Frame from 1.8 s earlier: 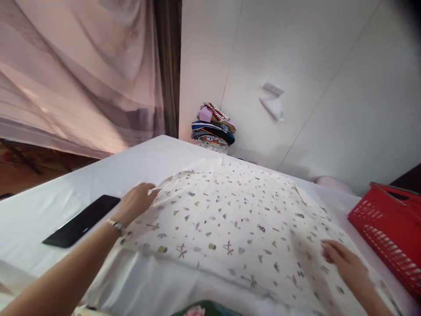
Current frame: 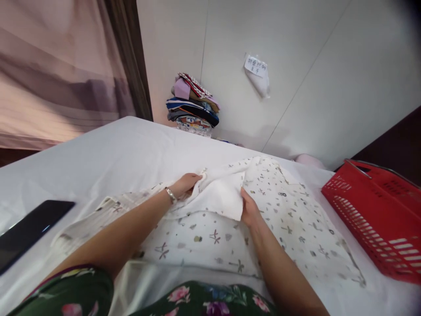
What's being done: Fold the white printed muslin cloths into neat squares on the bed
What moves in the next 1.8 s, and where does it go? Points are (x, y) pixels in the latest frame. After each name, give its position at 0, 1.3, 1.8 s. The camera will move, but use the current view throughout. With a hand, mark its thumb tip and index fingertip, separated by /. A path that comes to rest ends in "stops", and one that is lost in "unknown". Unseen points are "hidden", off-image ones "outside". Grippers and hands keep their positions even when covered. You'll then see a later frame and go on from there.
white printed muslin cloth: (227, 215) (227, 221) (232, 224)
left hand: (205, 176)/(203, 182) (207, 188)/(202, 187) (218, 195)/(216, 200)
right hand: (239, 190)/(234, 187) (242, 210)/(236, 207) (236, 216)/(231, 209)

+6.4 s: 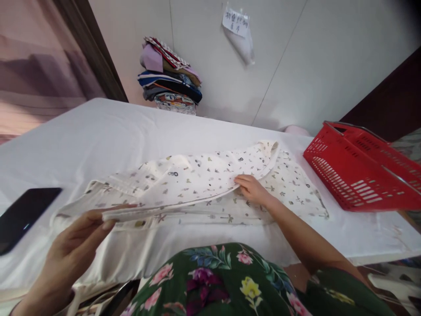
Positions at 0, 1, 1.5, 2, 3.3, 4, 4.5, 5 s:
white printed muslin cloth: (201, 186) (201, 192) (199, 191) (207, 183) (205, 185) (204, 188) (207, 183) (208, 176)
right hand: (241, 186)/(232, 183) (226, 205)/(223, 206) (224, 208)/(220, 206) (201, 200)/(201, 200) (254, 182)/(249, 181) (256, 192)/(251, 190) (250, 186)/(246, 184) (223, 194)/(216, 192)

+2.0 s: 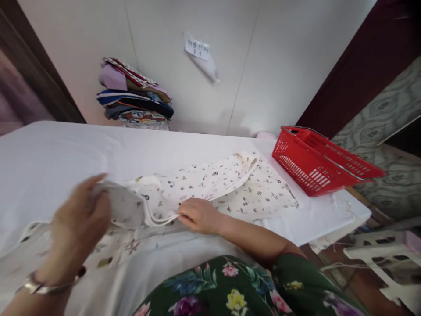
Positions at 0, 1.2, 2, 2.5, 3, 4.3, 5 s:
left hand: (124, 197)/(125, 181) (169, 230)/(174, 226) (164, 235)/(167, 229) unknown
right hand: (180, 217)/(180, 217) (233, 188)/(228, 188) (236, 197)/(231, 196) (229, 192)/(225, 191) (203, 206)/(196, 205) (252, 181)/(252, 179) (250, 166)/(244, 169)

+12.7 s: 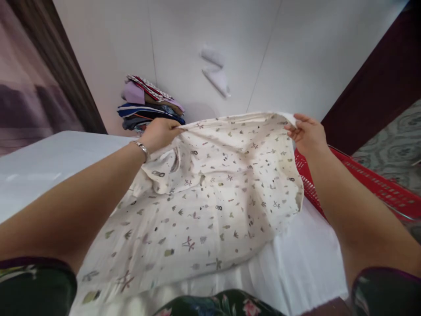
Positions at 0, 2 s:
white printed muslin cloth: (204, 197) (180, 221)
left hand: (183, 129)/(179, 132) (108, 159)/(121, 174)
right hand: (297, 120)/(297, 116) (245, 172)/(245, 173)

